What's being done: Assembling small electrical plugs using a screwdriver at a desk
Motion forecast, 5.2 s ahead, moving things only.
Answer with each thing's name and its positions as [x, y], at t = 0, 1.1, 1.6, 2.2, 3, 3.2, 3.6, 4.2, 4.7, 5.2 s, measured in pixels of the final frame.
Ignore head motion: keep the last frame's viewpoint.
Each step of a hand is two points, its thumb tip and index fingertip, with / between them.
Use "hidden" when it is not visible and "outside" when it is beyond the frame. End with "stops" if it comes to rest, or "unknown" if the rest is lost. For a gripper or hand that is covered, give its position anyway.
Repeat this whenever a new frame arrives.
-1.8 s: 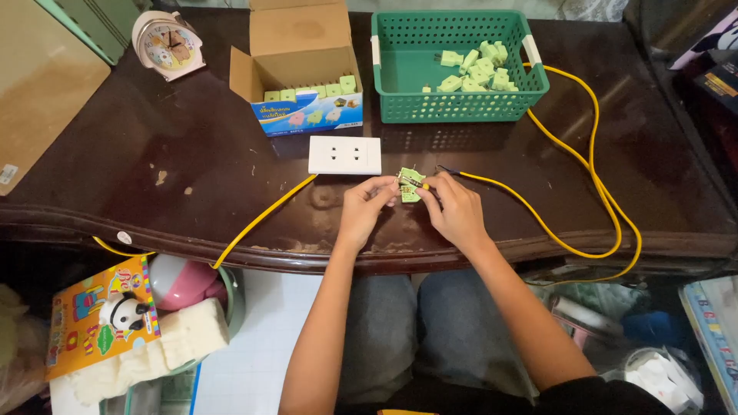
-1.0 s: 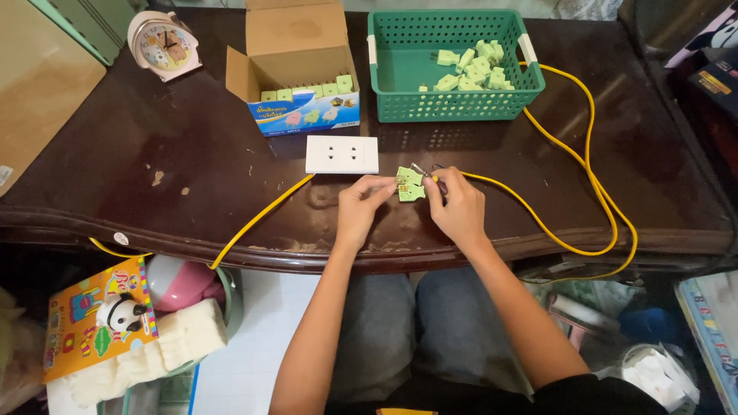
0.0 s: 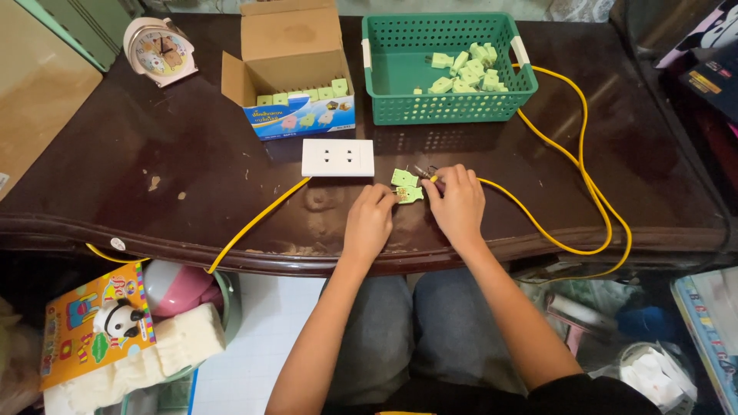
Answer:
red and yellow screwdriver: [436, 180] [407, 187] [441, 195] stops
light green two-pin plug: [409, 195] [403, 195] [398, 195] [399, 195] [397, 198] [396, 196] [418, 189] [422, 180] [397, 180] [405, 173]
light green plug cover half: [404, 179] [398, 176] [406, 177] [410, 196] hidden hidden hidden hidden hidden hidden
left hand: [388, 203]/[397, 204] [397, 202]/[394, 199] [396, 204]/[390, 187] [398, 205]/[389, 181] [368, 187]/[375, 175] [370, 187]/[375, 176] [398, 191]/[400, 181] [402, 193]/[398, 197] [395, 183]/[388, 184] [404, 187]/[405, 173]
right hand: [423, 185]/[440, 177] [409, 189]/[410, 179] [401, 186]/[405, 170] [406, 206]/[406, 192] [399, 206]/[393, 196] [398, 206]/[393, 198] [417, 197]/[420, 188] [424, 188]/[425, 177] [406, 177]/[400, 169] [415, 172]/[409, 170]

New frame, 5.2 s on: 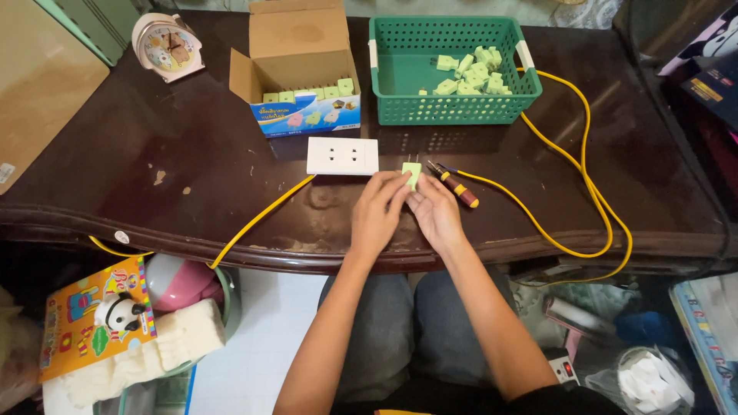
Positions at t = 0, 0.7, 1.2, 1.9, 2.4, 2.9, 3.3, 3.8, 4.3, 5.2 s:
red and yellow screwdriver: [457, 189] [457, 189] [457, 189] [457, 189] [443, 175] [410, 192] [405, 196] stops
light green two-pin plug: [411, 174] [389, 168] [389, 166] [394, 171] [394, 173] [384, 170] [386, 170] [391, 174] stops
left hand: [410, 188]/[411, 174] [391, 175]/[386, 167] [391, 176]/[386, 167] [392, 177]/[394, 170] [392, 178]/[395, 173] [382, 174]/[384, 168] [382, 175]/[383, 169] [390, 181]/[388, 172] stops
right hand: [420, 174]/[415, 172] [411, 182]/[415, 169] [411, 170]/[415, 169] [400, 171]/[401, 168] [434, 172]/[448, 159] [403, 196]/[418, 178] [403, 197]/[412, 189] [399, 206]/[417, 182] [412, 182]/[408, 186] [414, 179]/[410, 175]

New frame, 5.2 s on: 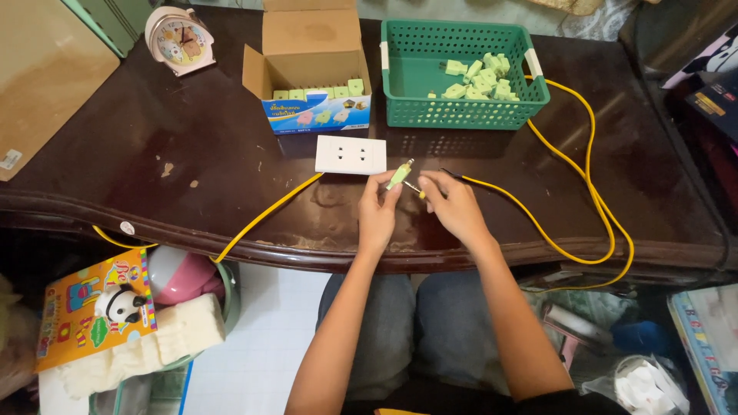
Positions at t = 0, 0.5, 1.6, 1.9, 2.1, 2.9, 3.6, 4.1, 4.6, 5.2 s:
red and yellow screwdriver: [426, 197] [424, 193] [422, 195] [424, 198] [426, 200] [435, 217] [434, 215] [428, 210] [430, 215] [459, 178]
light green two-pin plug: [400, 175] [399, 175] [401, 178] [401, 177] [403, 179] [408, 181] [410, 181] [409, 179] [406, 175] [338, 68]
left hand: [399, 184]/[396, 173] [398, 183]/[396, 172] [403, 185]/[400, 174] [401, 185]/[398, 174] [403, 187]/[401, 175] [404, 188]/[404, 176] [406, 189]/[406, 174] [402, 188]/[403, 175] [396, 184]/[398, 171] [338, 68]/[329, 70]
right hand: [422, 180]/[418, 176] [418, 189]/[420, 196] [413, 189]/[423, 189] [419, 194]/[423, 208] [426, 184]/[429, 219] [419, 193]/[422, 203] [418, 203]/[425, 204] [425, 189]/[419, 212] [426, 191]/[413, 212] [458, 176]/[452, 191]

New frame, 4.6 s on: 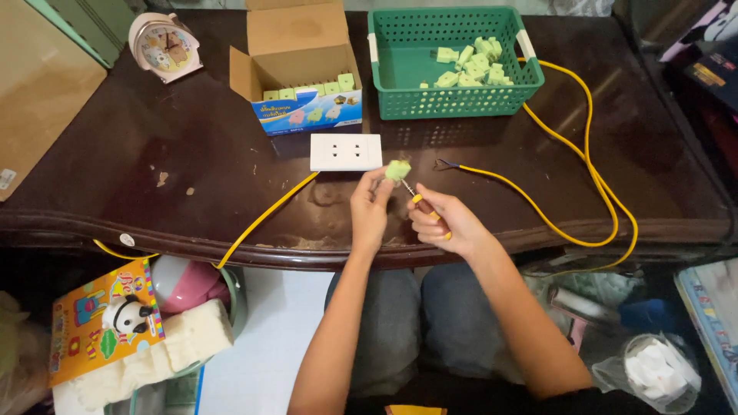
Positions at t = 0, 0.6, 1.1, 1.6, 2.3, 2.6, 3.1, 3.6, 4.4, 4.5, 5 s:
red and yellow screwdriver: [426, 209] [453, 170] [454, 167] [456, 166] [457, 163] [457, 162] [463, 155] [460, 156] [457, 145] [465, 146] [438, 159]
light green two-pin plug: [398, 171] [323, 67] [330, 91] [339, 80] stops
light green two-pin plug: [423, 85] [423, 85] [423, 85] [423, 85] [432, 88] [426, 83] [440, 76] [417, 178] [421, 188] stops
left hand: [389, 180]/[391, 167] [325, 66]/[315, 69] [316, 87]/[310, 83] outside [428, 100]/[416, 92] [423, 91]/[416, 85] [442, 85]/[437, 70] [426, 188]/[419, 174] [422, 202]/[418, 180] [422, 203]/[417, 183] [424, 202]/[418, 187]
right hand: [420, 185]/[408, 207] [451, 168]/[447, 183] [452, 168]/[445, 179] [454, 169]/[447, 179] [455, 164]/[448, 174] [455, 163]/[448, 173] [459, 155]/[453, 167] [458, 157]/[452, 158] [447, 145]/[465, 132] [454, 142]/[475, 130] [432, 146]/[436, 137]

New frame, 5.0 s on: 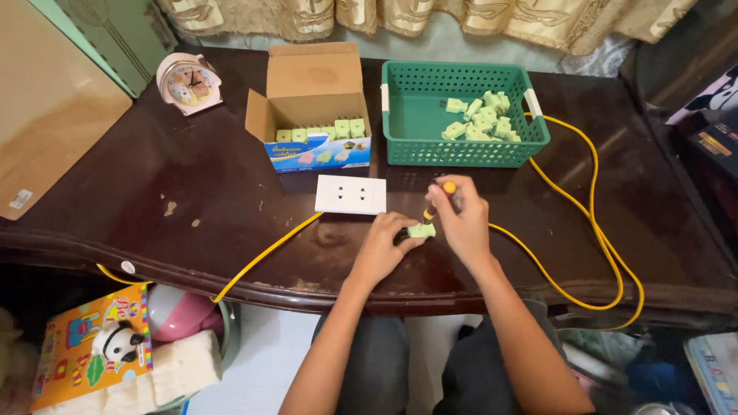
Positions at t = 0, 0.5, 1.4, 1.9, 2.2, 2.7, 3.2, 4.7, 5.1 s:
red and yellow screwdriver: [437, 203] [447, 207] [436, 213] [433, 216] [430, 214] [427, 214] [432, 212] stops
right hand: [432, 190]/[436, 181] [448, 190]/[451, 184] [442, 203]/[440, 175] [426, 211]/[436, 196] [428, 206]/[430, 198] [437, 202]/[425, 179] [448, 197]/[431, 185] [435, 203]/[442, 190] [451, 191]/[432, 180]

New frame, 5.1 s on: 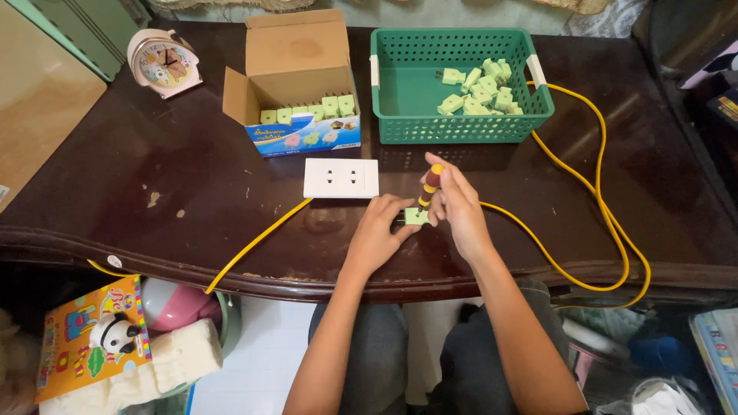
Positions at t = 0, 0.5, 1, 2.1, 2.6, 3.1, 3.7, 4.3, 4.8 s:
red and yellow screwdriver: [429, 188] [426, 190] [429, 191] [428, 194] [429, 193] [449, 181] [451, 182] [436, 190] [439, 183]
light green two-pin plug: [416, 216] [416, 216] [416, 216] [414, 215] [414, 215] [416, 215] [414, 214] [414, 233] [411, 227]
left hand: [417, 230]/[414, 203] [416, 228]/[413, 203] [417, 228]/[414, 201] [416, 228]/[415, 203] [415, 227]/[414, 208] [415, 227]/[411, 195] [414, 228]/[410, 202] [410, 246]/[412, 222] [412, 243]/[411, 219]
right hand: [447, 168]/[428, 157] [441, 173]/[424, 165] [434, 174]/[433, 172] [426, 182]/[433, 174] [425, 183]/[433, 170] [459, 166]/[456, 160] [464, 162]/[460, 158] [443, 170]/[441, 170] [449, 167]/[449, 166]

